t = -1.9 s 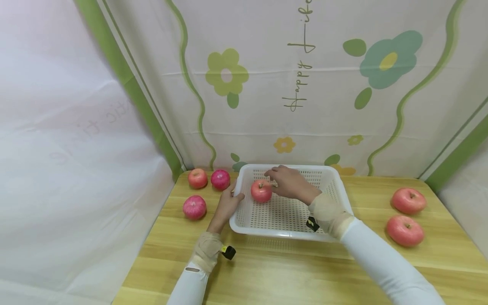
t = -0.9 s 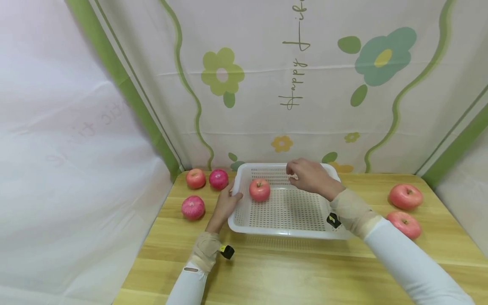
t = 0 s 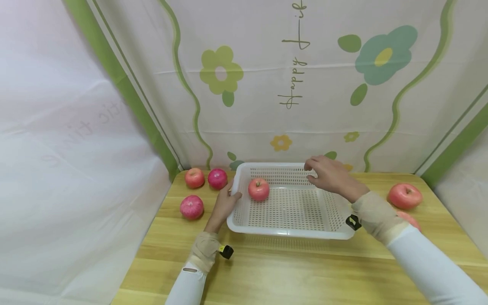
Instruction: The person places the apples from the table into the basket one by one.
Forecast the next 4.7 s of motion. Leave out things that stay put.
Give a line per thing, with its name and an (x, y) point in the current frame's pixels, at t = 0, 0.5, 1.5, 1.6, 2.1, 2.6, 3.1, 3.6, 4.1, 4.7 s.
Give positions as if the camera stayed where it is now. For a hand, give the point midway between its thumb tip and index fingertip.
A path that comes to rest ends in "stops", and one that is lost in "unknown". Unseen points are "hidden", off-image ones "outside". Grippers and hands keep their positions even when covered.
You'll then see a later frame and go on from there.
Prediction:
right hand: (309, 176) (319, 173) (333, 173) (335, 174) (345, 175) (356, 176) (365, 177) (378, 179) (386, 182) (392, 185)

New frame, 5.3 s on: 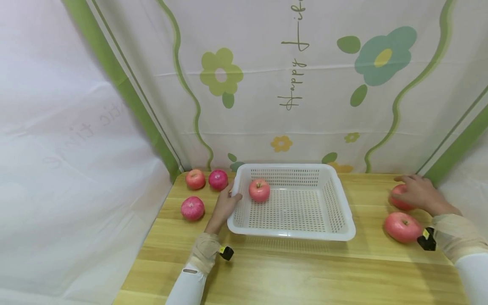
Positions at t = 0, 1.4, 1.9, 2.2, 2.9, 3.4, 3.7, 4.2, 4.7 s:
pinkish-red apple: (404, 197) (404, 197) (403, 197) (402, 197) (402, 195) (400, 193) (399, 191) (398, 189) (395, 187)

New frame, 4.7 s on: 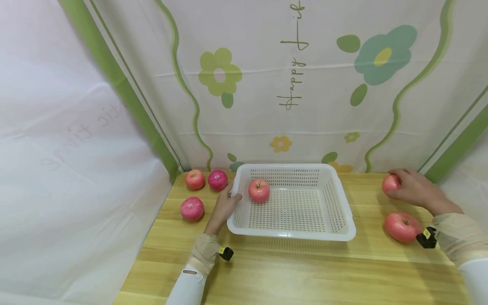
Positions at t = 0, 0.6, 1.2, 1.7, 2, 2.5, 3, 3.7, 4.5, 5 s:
pinkish-red apple: (396, 186) (394, 184) (390, 180) (383, 176) (379, 174) (375, 172) (369, 171) (361, 170) (351, 169) (345, 168)
right hand: (394, 183) (392, 180) (387, 177) (379, 174) (375, 173) (371, 171) (366, 169) (357, 169) (347, 169) (340, 169)

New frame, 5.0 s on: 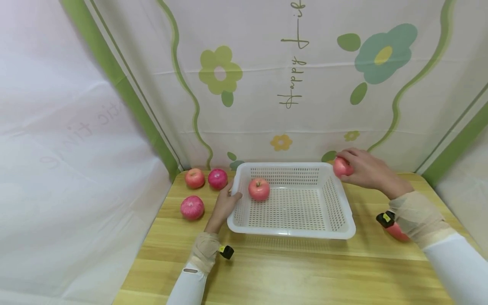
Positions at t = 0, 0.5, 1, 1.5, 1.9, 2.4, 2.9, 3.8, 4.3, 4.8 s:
pinkish-red apple: (345, 167) (340, 167) (336, 167) (329, 168) (324, 169) (318, 169) (314, 170) (307, 171) (303, 172) (298, 174)
right hand: (340, 168) (335, 167) (331, 168) (325, 168) (320, 169) (313, 169) (309, 170) (302, 171) (299, 172) (294, 173)

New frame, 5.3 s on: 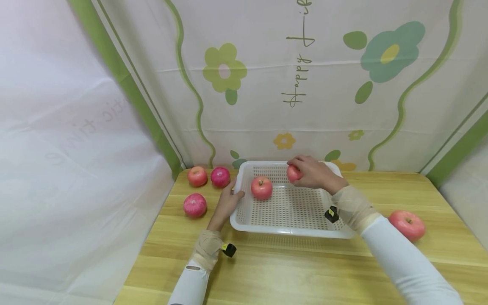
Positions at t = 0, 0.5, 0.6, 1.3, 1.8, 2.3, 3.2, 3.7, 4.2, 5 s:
pinkish-red apple: (297, 174) (293, 175) (293, 175) (290, 179) (288, 181) (287, 184) (286, 188) stops
right hand: (292, 174) (289, 176) (288, 176) (285, 180) (283, 182) (282, 185) (280, 189) (280, 190) (281, 190) (286, 185)

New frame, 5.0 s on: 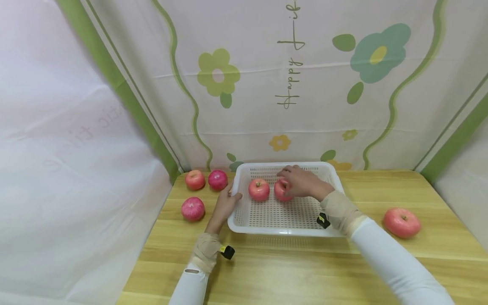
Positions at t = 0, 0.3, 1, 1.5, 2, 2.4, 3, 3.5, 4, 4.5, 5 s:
right hand: (282, 185) (286, 182) (304, 179) (320, 179) (342, 184) (361, 192) (380, 204) (389, 217) (391, 221) stops

